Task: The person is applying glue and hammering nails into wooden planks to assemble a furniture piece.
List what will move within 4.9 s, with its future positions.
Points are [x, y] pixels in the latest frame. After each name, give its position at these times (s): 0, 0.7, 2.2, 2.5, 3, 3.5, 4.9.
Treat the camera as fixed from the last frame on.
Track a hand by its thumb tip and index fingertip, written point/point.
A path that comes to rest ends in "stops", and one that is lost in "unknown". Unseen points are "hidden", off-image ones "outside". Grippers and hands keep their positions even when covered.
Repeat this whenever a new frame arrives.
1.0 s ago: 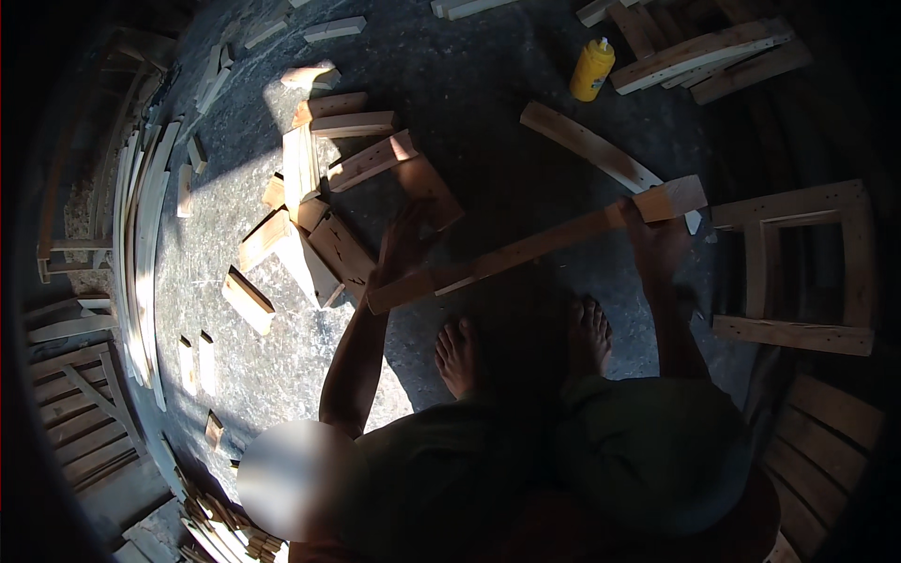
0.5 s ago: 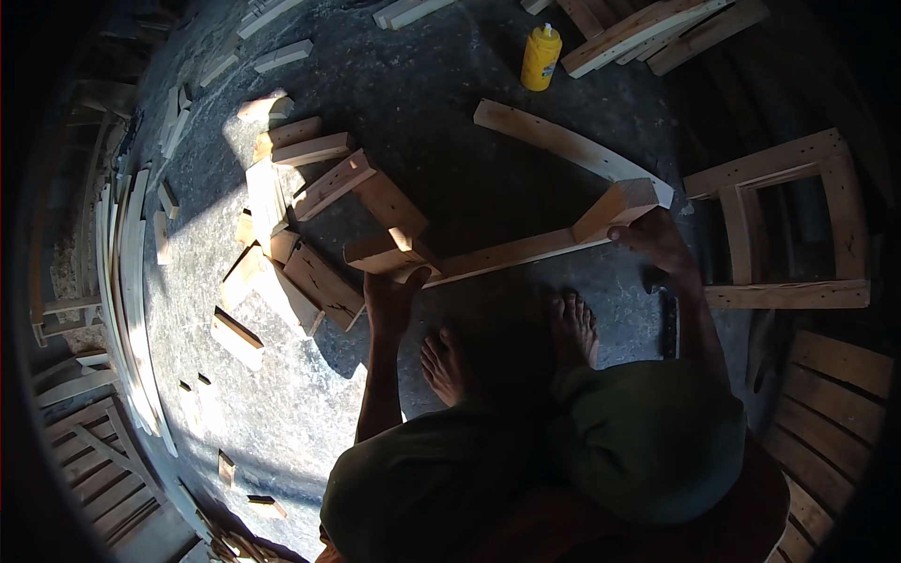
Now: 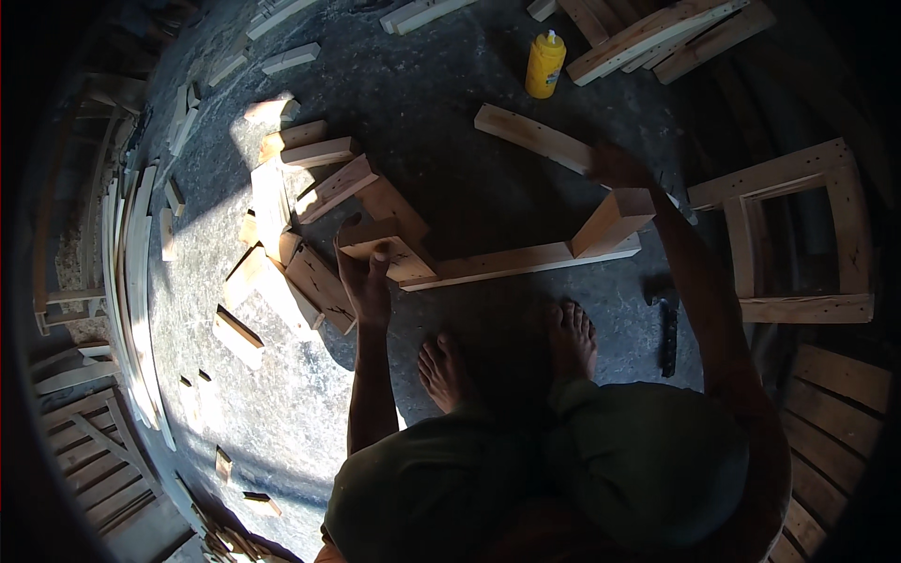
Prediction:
U-shaped wooden frame assembly: [504, 262] [518, 256] [512, 253] [508, 243] [496, 231] [496, 247] [516, 269]
long pale wooden plank: [577, 155] [580, 57] [685, 97] [495, 155] [551, 140] stops
yellow glue bottle: [545, 65] [545, 65] [545, 65] [545, 65] [545, 65] [545, 51] [459, 237]
left hand: [387, 246]/[364, 225] [375, 178]/[378, 162] [398, 246]/[375, 217] [400, 227]/[378, 204] [408, 246]/[383, 216] [436, 240]/[392, 209] [416, 259]/[420, 212]
right hand: [587, 180]/[594, 148] [592, 108]/[605, 57] [712, 101]/[685, 129] [569, 179]/[575, 145] [621, 154]/[622, 113] [539, 52]/[552, 37] [485, 280]/[449, 225]

